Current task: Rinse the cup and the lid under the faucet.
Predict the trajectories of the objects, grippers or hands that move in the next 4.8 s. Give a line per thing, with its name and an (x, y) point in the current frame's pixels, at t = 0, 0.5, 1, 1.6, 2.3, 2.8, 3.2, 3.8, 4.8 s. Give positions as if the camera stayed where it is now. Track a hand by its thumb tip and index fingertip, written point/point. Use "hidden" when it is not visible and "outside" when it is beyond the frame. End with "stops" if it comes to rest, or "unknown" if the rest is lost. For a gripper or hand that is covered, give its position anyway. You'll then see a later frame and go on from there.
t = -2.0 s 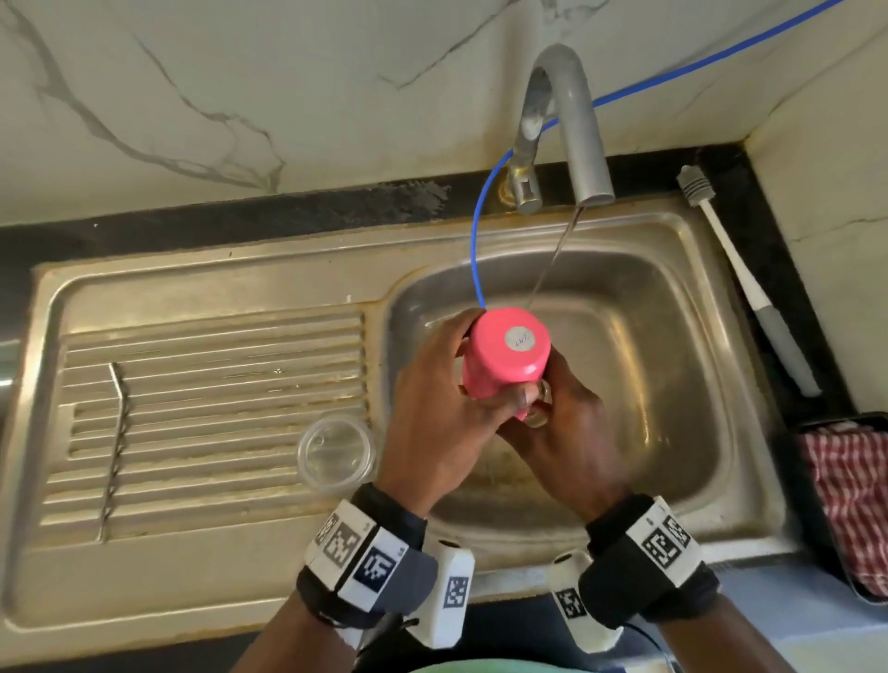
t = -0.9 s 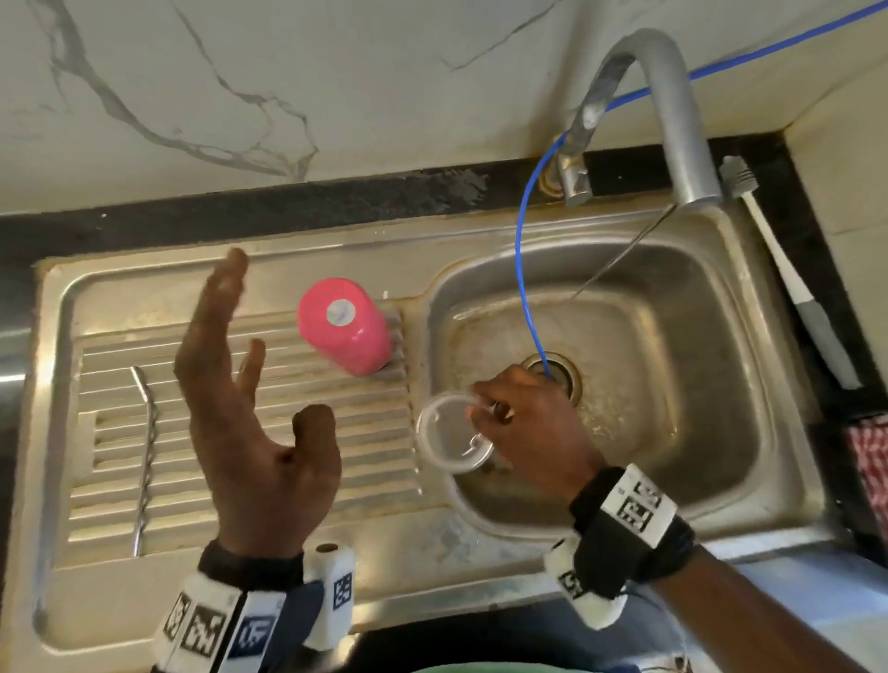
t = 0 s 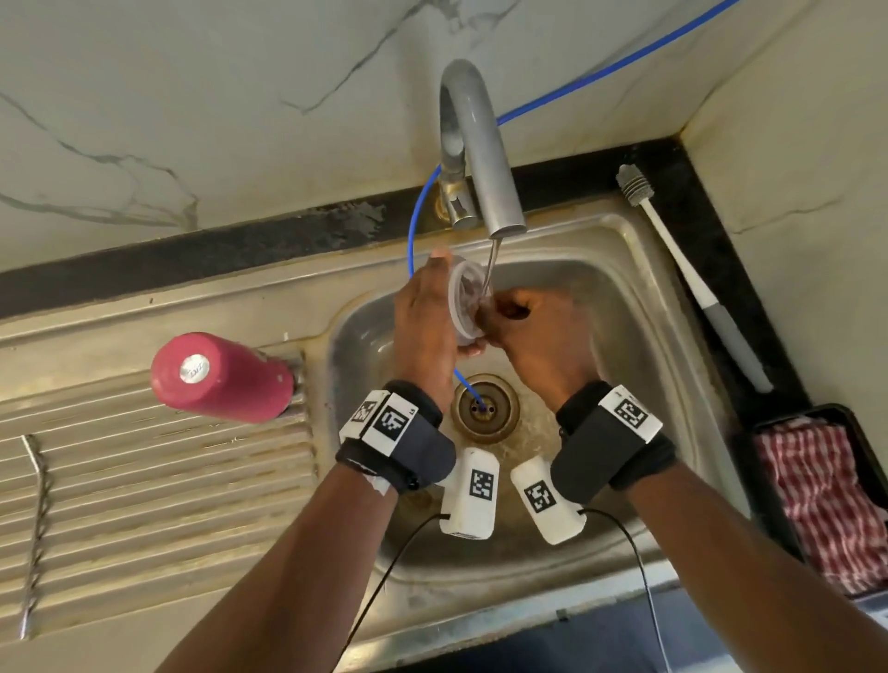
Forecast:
clear plastic lid: (468, 298) (483, 295) (487, 311) (495, 324) (493, 325) (489, 320) (496, 306) (489, 315) (493, 314)
left hand: (440, 254)/(468, 272) (463, 250)/(483, 266) (479, 248)/(492, 271) (472, 261)/(492, 290) (478, 260)/(490, 289) (480, 261)/(484, 301) (485, 248)/(487, 290) (468, 253)/(490, 285) (479, 255)/(502, 282)
right hand: (481, 303)/(481, 319) (481, 304)/(494, 320) (497, 288)/(506, 313) (484, 285)/(500, 295) (486, 285)/(497, 288) (488, 305)/(500, 304) (489, 308)/(506, 285) (487, 310)/(503, 325) (492, 287)/(504, 283)

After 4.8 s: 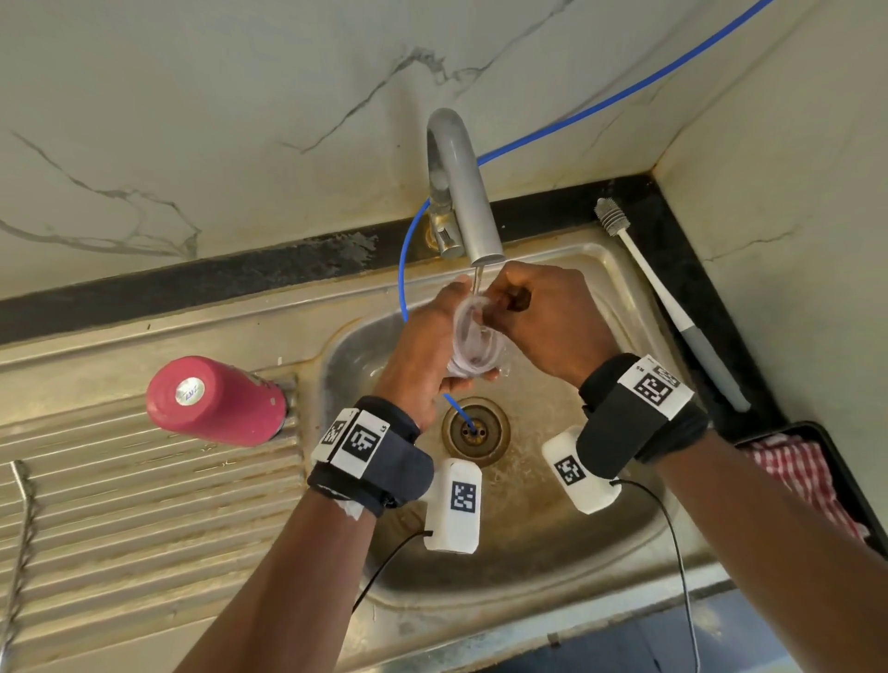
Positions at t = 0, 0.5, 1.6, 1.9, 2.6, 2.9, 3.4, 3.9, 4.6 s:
clear plastic lid: (476, 336) (486, 336) (472, 311) (476, 316) (469, 332) (486, 334) (499, 328) (481, 325) (483, 322)
left hand: (465, 281)/(487, 306) (473, 292)/(495, 308) (445, 271)/(479, 285) (457, 272)/(481, 270) (446, 263)/(471, 274) (457, 267)/(487, 290) (484, 275)/(501, 278) (469, 270)/(492, 266) (456, 265)/(483, 290)
right hand: (478, 311)/(489, 307) (465, 319)/(481, 291) (472, 331)/(466, 332) (476, 294)/(488, 336) (480, 311)/(461, 321) (492, 282)/(469, 317) (500, 276)/(468, 302) (483, 293)/(472, 320) (485, 276)/(466, 308)

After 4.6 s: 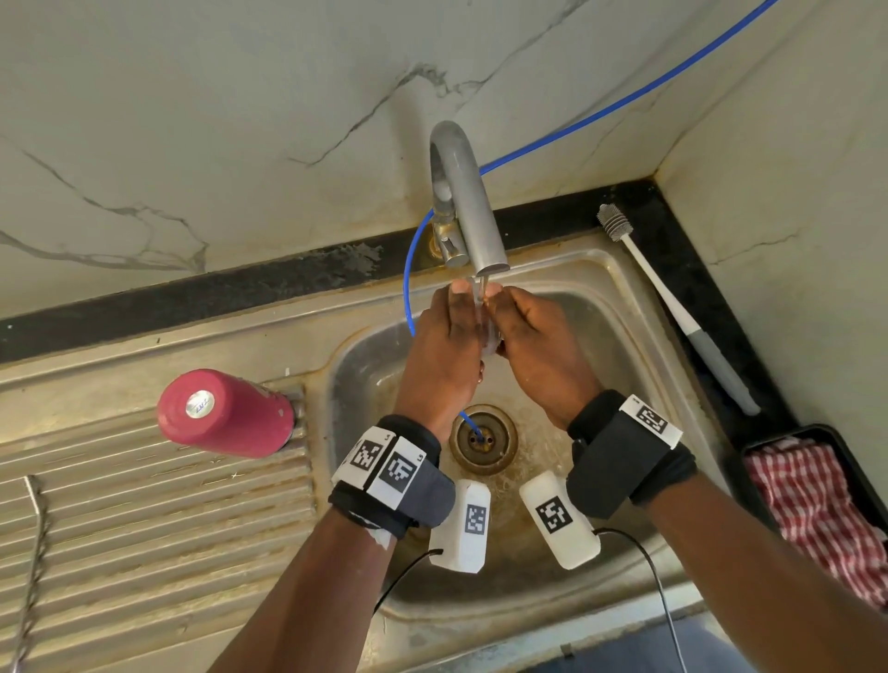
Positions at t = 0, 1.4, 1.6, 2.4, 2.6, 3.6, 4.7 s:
clear plastic lid: (488, 330) (476, 335) (471, 337) (468, 339) (478, 336) (479, 332) (472, 352)
left hand: (461, 274)/(488, 299) (460, 301)/(463, 301) (452, 301)/(473, 285) (447, 303)/(459, 308) (463, 309)/(478, 322) (467, 314)/(486, 325) (465, 306)/(481, 311)
right hand: (490, 284)/(472, 317) (494, 297)/(477, 286) (497, 297)/(492, 295) (503, 298)/(487, 297) (499, 290)/(481, 287) (479, 285)/(467, 277) (468, 299)/(460, 292)

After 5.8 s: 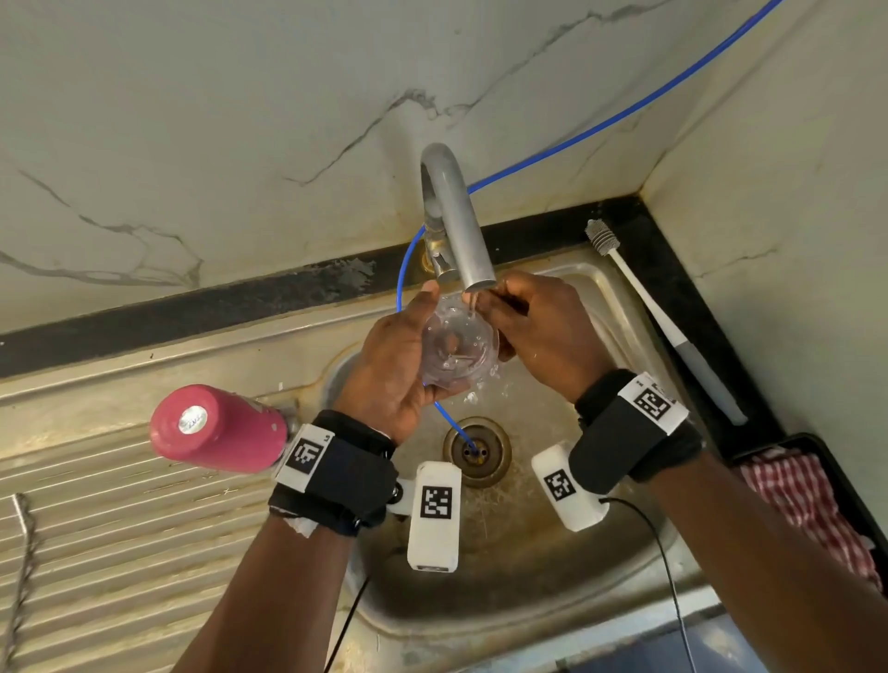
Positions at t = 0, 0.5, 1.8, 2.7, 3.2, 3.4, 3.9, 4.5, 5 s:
clear plastic lid: (458, 344) (456, 348) (470, 328) (484, 345) (465, 411) (411, 472) (268, 561) stops
bent metal straw: (22, 584) (22, 584) (22, 584) (22, 584) (22, 584) (22, 584) (22, 584) (16, 595) (266, 535)
left hand: (437, 285)/(453, 311) (447, 290)/(465, 308) (430, 288)/(467, 299) (447, 309)/(464, 324) (431, 373)/(432, 396) (371, 448)/(378, 469) (210, 566)/(221, 573) outside (134, 517)/(146, 517)
right hand: (478, 296)/(477, 306) (479, 304)/(466, 299) (455, 314)/(477, 278) (482, 344)/(505, 312) (464, 415)/(484, 377) (407, 469)/(427, 444) (259, 554)/(296, 524) outside/(31, 565) (253, 547)/(261, 536)

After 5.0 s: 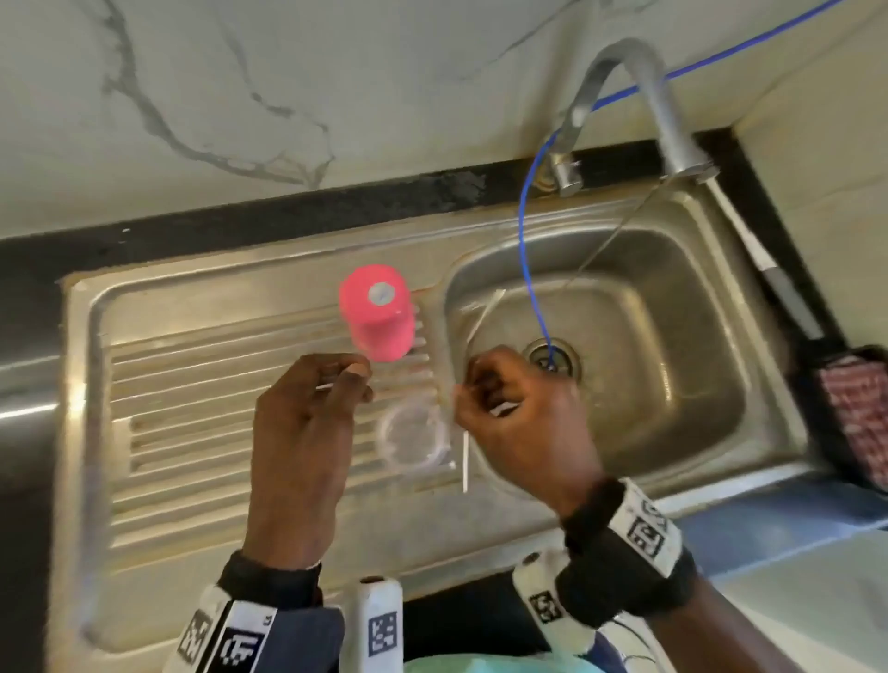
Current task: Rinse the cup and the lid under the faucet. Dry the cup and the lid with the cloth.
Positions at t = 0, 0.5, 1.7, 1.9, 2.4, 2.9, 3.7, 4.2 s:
bent metal straw: (468, 389) (609, 247) (609, 243) (609, 244) (649, 261) (586, 344) (246, 427) (245, 460)
left hand: (365, 364)/(379, 363) (569, 233)/(582, 238) (566, 196)/(567, 172) (566, 202)/(569, 173) (588, 219)/(571, 170) (506, 360)/(519, 348) (194, 432)/(201, 420) (334, 426)/(360, 414)
right hand: (462, 396)/(472, 386) (600, 249)/(605, 248) (601, 245)/(603, 240) (601, 246)/(602, 241) (630, 269)/(634, 266) (567, 348)/(573, 333) (239, 413)/(254, 402) (520, 428)/(519, 421)

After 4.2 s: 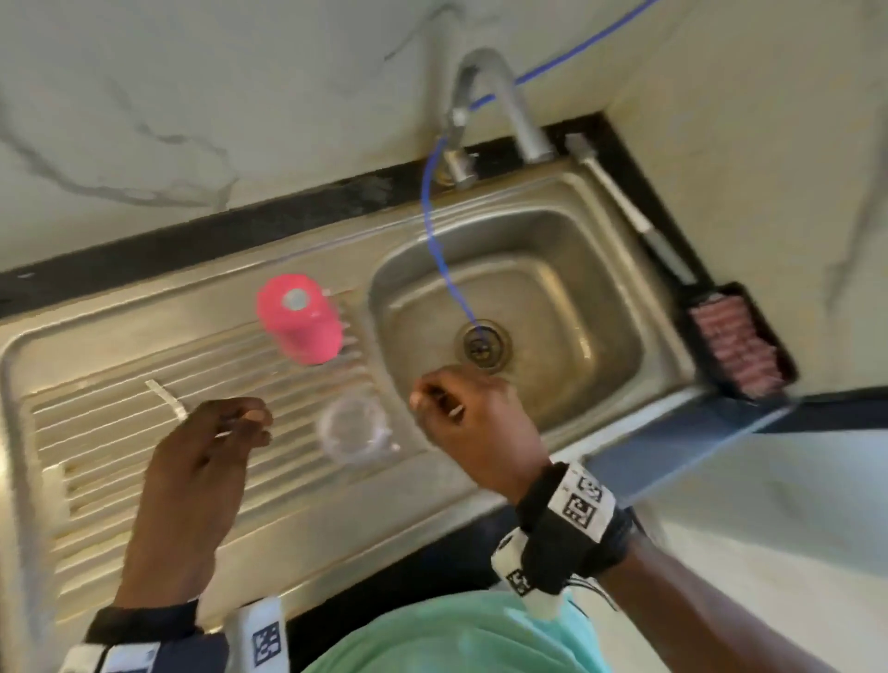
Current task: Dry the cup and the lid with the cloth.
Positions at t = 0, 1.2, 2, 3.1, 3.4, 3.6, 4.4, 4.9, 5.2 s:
pink steel cup: (300, 318) (300, 318) (321, 341) (338, 170) (301, 84) outside hidden hidden outside
red and white checked cloth: (737, 344) (769, 309) (503, 347) (528, 86) (520, 68) outside hidden outside hidden
left hand: (253, 430)/(275, 414) (611, 352)/(619, 350) (323, 334)/(307, 313) (439, 219)/(258, 82) (447, 162)/(212, 9) (419, 35)/outside unknown
right hand: (424, 398)/(424, 392) (773, 304)/(776, 317) (501, 335)/(490, 315) (477, 82)/(441, 121) (469, 130)/(425, 93) (458, 167)/(380, 24) unknown

